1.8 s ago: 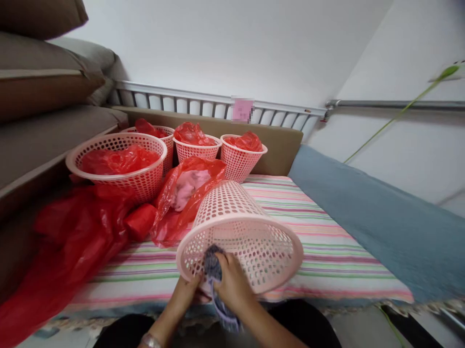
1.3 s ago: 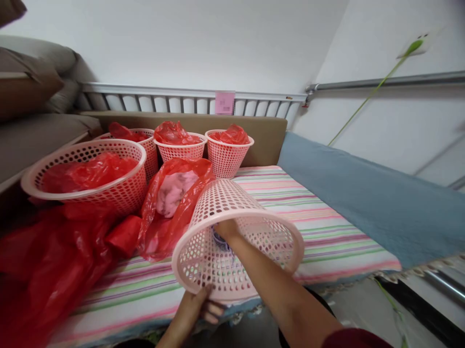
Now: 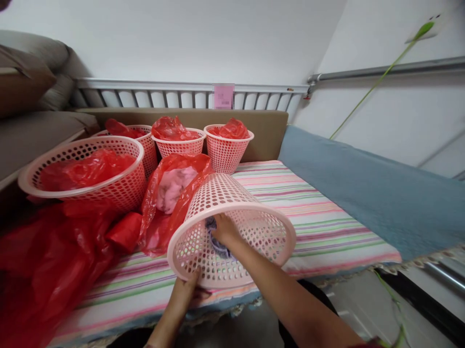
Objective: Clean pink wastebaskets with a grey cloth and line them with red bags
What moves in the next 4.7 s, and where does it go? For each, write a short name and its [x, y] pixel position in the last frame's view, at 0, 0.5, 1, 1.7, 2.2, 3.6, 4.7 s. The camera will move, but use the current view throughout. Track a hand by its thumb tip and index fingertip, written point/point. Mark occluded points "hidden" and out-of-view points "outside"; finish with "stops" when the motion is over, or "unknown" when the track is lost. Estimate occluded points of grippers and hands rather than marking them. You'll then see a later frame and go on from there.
pink perforated wastebasket: [228, 229] [228, 227] [225, 229] [237, 234] [229, 233] [228, 232] [219, 228]
grey cloth with purple trim: [216, 241] [213, 268] [213, 231] [220, 257] [220, 236] [217, 233] [211, 230]
left hand: [202, 262]/[197, 258] [203, 264]/[198, 260] [192, 258]/[189, 251] [213, 272]/[207, 261] [201, 265]/[197, 259] [198, 266]/[194, 260] [190, 261]/[190, 260]
right hand: [214, 230]/[211, 215] [214, 262]/[210, 242] [211, 219]/[208, 203] [219, 239]/[216, 221] [217, 221]/[214, 205] [215, 222]/[213, 206] [211, 219]/[207, 205]

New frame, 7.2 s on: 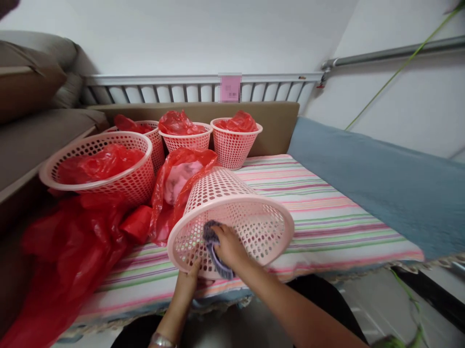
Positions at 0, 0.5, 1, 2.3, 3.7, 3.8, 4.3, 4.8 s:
pink perforated wastebasket: [227, 221] [238, 225] [244, 224] [232, 222] stops
grey cloth with purple trim: [214, 249] [228, 274] [226, 229] [221, 226] [219, 234] [218, 250] [212, 242] [212, 234]
left hand: [203, 255]/[195, 244] [207, 261]/[203, 245] [216, 262]/[210, 246] [201, 254]/[196, 245] [200, 255]/[198, 247] [200, 255]/[198, 248] [201, 258]/[198, 248] [203, 256]/[199, 251]
right hand: [219, 244]/[211, 228] [234, 269]/[223, 246] [220, 209]/[217, 198] [222, 215]/[216, 204] [223, 225]/[217, 213] [223, 243]/[215, 229] [217, 233]/[211, 220] [215, 225]/[208, 213]

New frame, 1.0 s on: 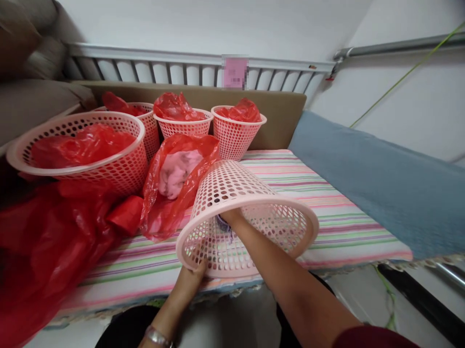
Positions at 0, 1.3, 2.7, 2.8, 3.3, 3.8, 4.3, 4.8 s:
pink perforated wastebasket: [240, 218] [228, 216] [228, 218] [228, 218] [228, 218] [226, 216] [220, 213] [221, 214]
grey cloth with purple trim: [222, 222] [216, 219] [214, 227] [212, 243] [207, 236] [207, 227] [207, 282] [224, 283]
left hand: [209, 256]/[204, 239] [194, 248]/[190, 238] [193, 249]/[191, 240] [193, 249]/[191, 240] [194, 251]/[191, 241] [196, 250]/[192, 244] [194, 246]/[194, 243] [205, 253]/[203, 245]
right hand: [216, 202]/[214, 190] [218, 208]/[212, 196] [218, 219]/[213, 205] [218, 237]/[210, 222] [212, 227]/[207, 213] [210, 218]/[204, 206] [215, 278]/[199, 261] [233, 273]/[217, 252]

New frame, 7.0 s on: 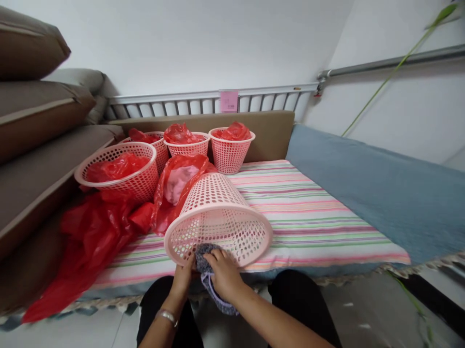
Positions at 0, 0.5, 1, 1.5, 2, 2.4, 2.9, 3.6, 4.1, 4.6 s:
pink perforated wastebasket: [217, 221] [212, 222] [214, 222] [212, 224] [213, 225] [208, 223] stops
grey cloth with purple trim: [208, 278] [202, 233] [204, 223] [199, 281] [203, 225] [198, 234] [197, 268] [200, 270] [200, 228] [198, 229]
left hand: [196, 252]/[195, 245] [194, 254]/[193, 249] [186, 252]/[187, 249] [192, 258]/[194, 259] [192, 255]/[195, 257] [192, 255]/[194, 256] [187, 255]/[198, 254] [180, 259]/[177, 253] stops
right hand: [214, 272]/[203, 256] [206, 226]/[202, 216] [205, 212]/[204, 200] [206, 272]/[197, 256] [200, 210]/[200, 199] [202, 226]/[197, 218] [204, 264]/[194, 251] [205, 263]/[196, 250] [195, 206]/[193, 200] [199, 218]/[195, 206]

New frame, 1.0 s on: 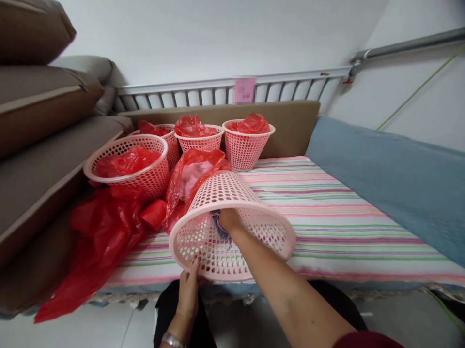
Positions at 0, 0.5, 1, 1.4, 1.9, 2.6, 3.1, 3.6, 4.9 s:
pink perforated wastebasket: [230, 224] [229, 226] [228, 227] [224, 224] [223, 227] [220, 227] [223, 227] [222, 226] [233, 227]
grey cloth with purple trim: [218, 224] [216, 290] [217, 227] [212, 236] [213, 275] [216, 277] [214, 230] [212, 230] [223, 229]
left hand: [201, 256]/[201, 252] [207, 264]/[209, 264] [207, 260]/[209, 261] [206, 259]/[208, 260] [202, 260]/[212, 258] [194, 263]/[190, 256] [196, 262]/[193, 257] [197, 262]/[193, 257] [220, 265]/[219, 267]
right hand: [219, 212]/[218, 198] [223, 281]/[213, 261] [214, 210]/[214, 197] [216, 228]/[211, 219] [221, 271]/[209, 256] [222, 270]/[211, 254] [209, 205]/[207, 198] [213, 218]/[208, 205] [220, 207]/[218, 199]

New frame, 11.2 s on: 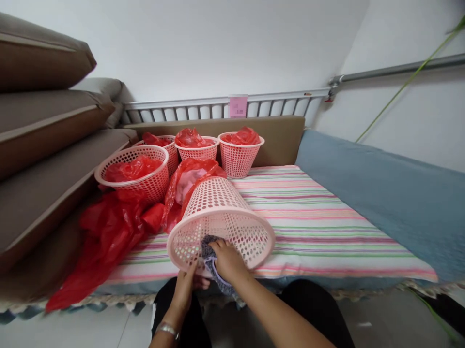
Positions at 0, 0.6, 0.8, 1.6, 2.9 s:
grey cloth with purple trim: [212, 264] [207, 233] [208, 229] [205, 252] [214, 237]
right hand: [218, 257]/[209, 245] [208, 222]/[205, 212] [208, 216]/[205, 205] [211, 245]/[204, 233] [215, 222]/[212, 212]

